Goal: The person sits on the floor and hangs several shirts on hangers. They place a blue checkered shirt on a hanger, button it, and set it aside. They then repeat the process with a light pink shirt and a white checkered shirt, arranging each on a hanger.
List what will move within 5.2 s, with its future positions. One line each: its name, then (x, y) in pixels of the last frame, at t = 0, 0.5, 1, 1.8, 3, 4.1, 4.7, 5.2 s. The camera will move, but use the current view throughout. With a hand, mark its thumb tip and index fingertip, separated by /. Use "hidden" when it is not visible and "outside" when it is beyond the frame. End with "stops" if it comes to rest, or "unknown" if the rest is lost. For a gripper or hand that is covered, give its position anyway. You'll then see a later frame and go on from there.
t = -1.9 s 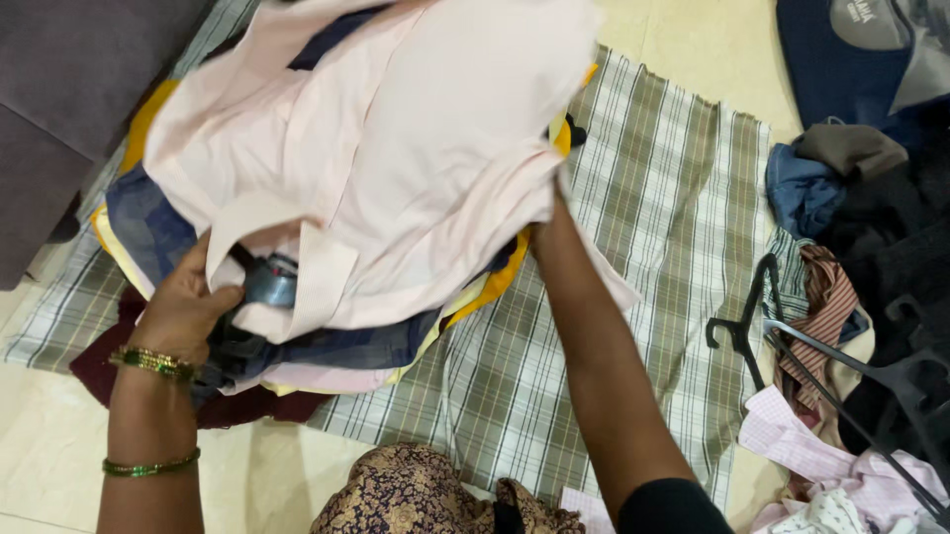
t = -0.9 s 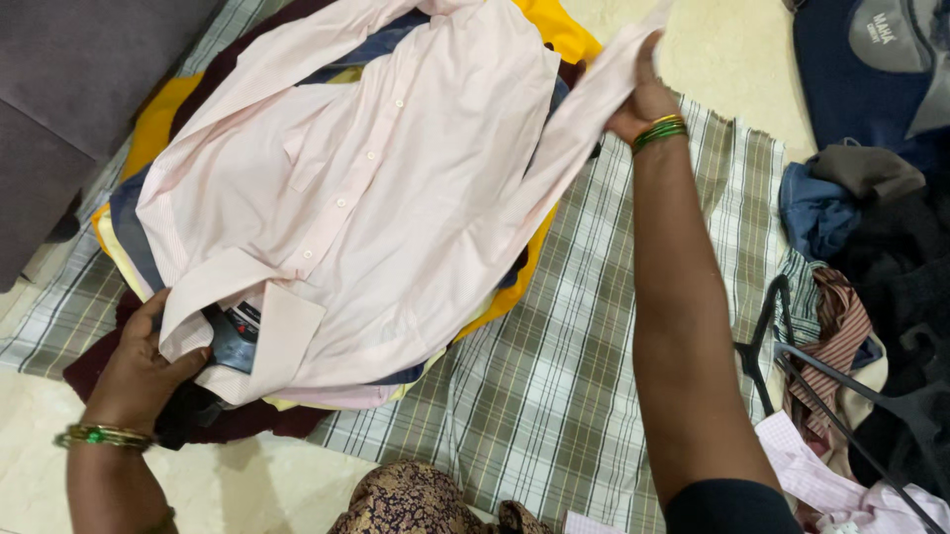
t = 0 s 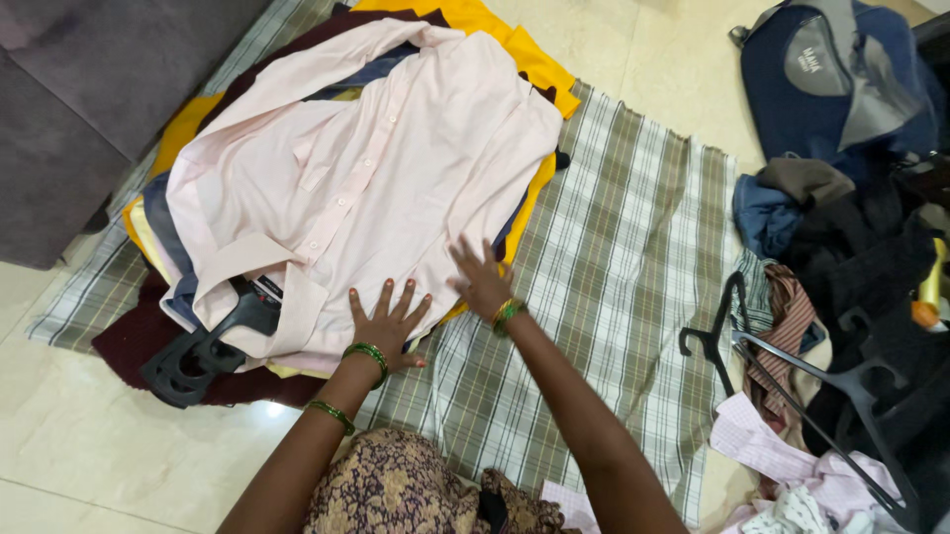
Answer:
light pink shirt on a hanger: (364, 185) (404, 235) stops
white checkered shirt: hidden outside outside outside outside outside (607, 430) (594, 413)
left hand: (424, 368)/(428, 299) (513, 423)/(514, 356) (665, 526)/(662, 450) outside/(839, 521) outside/(840, 528) (702, 457)/(685, 433) (548, 370)/(505, 378) (541, 435)/(565, 381)
right hand: (449, 283)/(452, 248) (501, 405)/(514, 360) (637, 478)/(641, 440) (826, 531)/(830, 505) outside (796, 522)/(814, 512) (653, 528)/(693, 453) (667, 459)/(678, 428)

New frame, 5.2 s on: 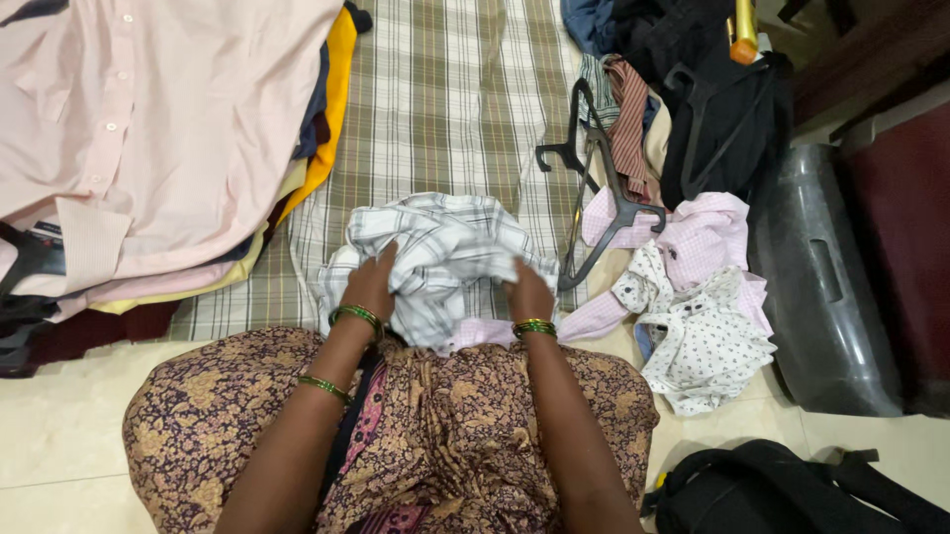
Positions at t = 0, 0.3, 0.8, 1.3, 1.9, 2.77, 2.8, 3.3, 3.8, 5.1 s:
white checkered shirt: (438, 264) (483, 243) (492, 292) (441, 122) (450, 109) (433, 140) (434, 148) (437, 165) (449, 206) (444, 297)
left hand: (384, 294)/(393, 240) (400, 271)/(389, 215) (421, 340)/(414, 339) (378, 241)/(353, 213) (375, 276)/(357, 242) (406, 249)/(375, 233) (405, 244)/(370, 230) (405, 282)/(425, 261) (431, 369)/(457, 376) (435, 351)/(491, 332)
right hand: (510, 282)/(516, 254) (609, 255)/(626, 247) (559, 291)/(548, 283) (511, 234)/(513, 216) (635, 222)/(650, 217) (426, 278)/(425, 275) (422, 298)/(418, 298) (436, 266)/(427, 271) (436, 285)/(442, 234) (468, 246)/(488, 218)

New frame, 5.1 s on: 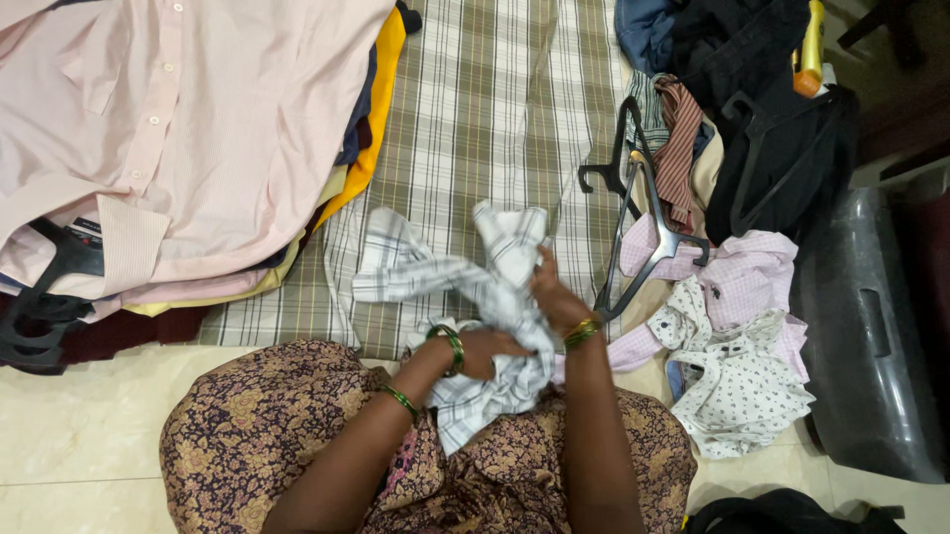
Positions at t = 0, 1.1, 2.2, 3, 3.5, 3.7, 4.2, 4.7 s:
white checkered shirt: (490, 319) (501, 206) (550, 231) (536, 244) (506, 243) (508, 247) (489, 228) (492, 226)
left hand: (478, 374)/(534, 358) (422, 265)/(426, 252) (485, 199)/(509, 146) (494, 343)/(522, 319) (413, 242)/(359, 221) (427, 261)/(388, 242) (477, 256)/(475, 227) (444, 268)/(432, 237)
right hand: (517, 268)/(536, 237) (503, 290)/(534, 249) (531, 332)/(539, 292) (489, 223)/(503, 211) (518, 151)/(558, 128) (521, 205)/(561, 199) (498, 170)/(502, 143) (632, 214)/(646, 201)

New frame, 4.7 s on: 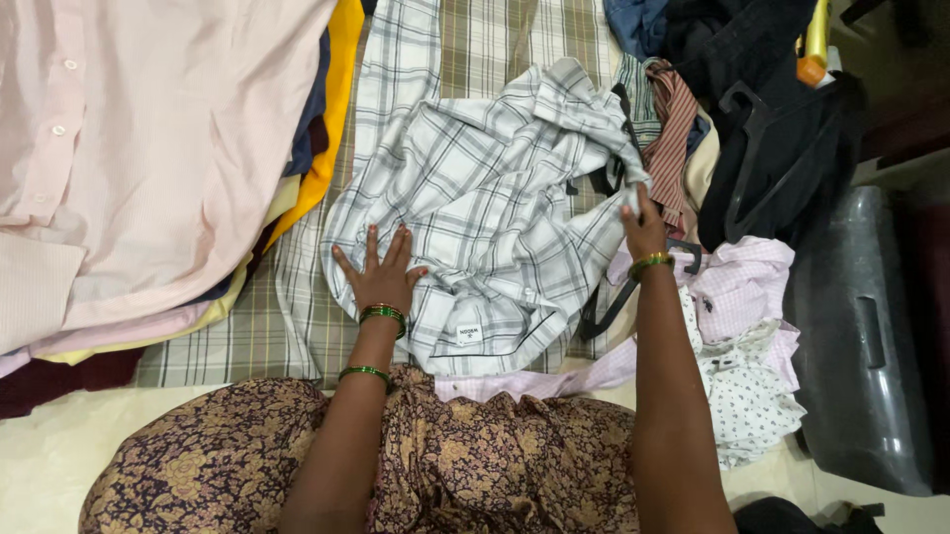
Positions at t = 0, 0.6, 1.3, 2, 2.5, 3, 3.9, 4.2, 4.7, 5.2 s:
white checkered shirt: (475, 215) (484, 212) (479, 222) (482, 217) (475, 218) (488, 233) (463, 218) (471, 225) (464, 227) (471, 231)
black plastic hanger: (623, 274) (667, 263) (720, 288) (449, 265) (442, 256) (430, 269) stops
left hand: (421, 267)/(407, 231) (513, 349)/(523, 314) (462, 384)/(454, 379) (413, 335)/(408, 308) (392, 332)/(389, 292) (526, 408)/(526, 371) (486, 372)/(488, 369) (476, 396)/(488, 366) (479, 401)/(524, 352) (497, 394)/(517, 364)
right hand: (627, 204)/(643, 189) (645, 283)/(646, 282) (652, 299)/(673, 275) (508, 342)/(544, 317) (501, 385)/(493, 371) (536, 333)/(540, 316) (611, 169)/(616, 150) (681, 200)/(690, 194) (632, 190)/(634, 187) (683, 206)/(679, 211)

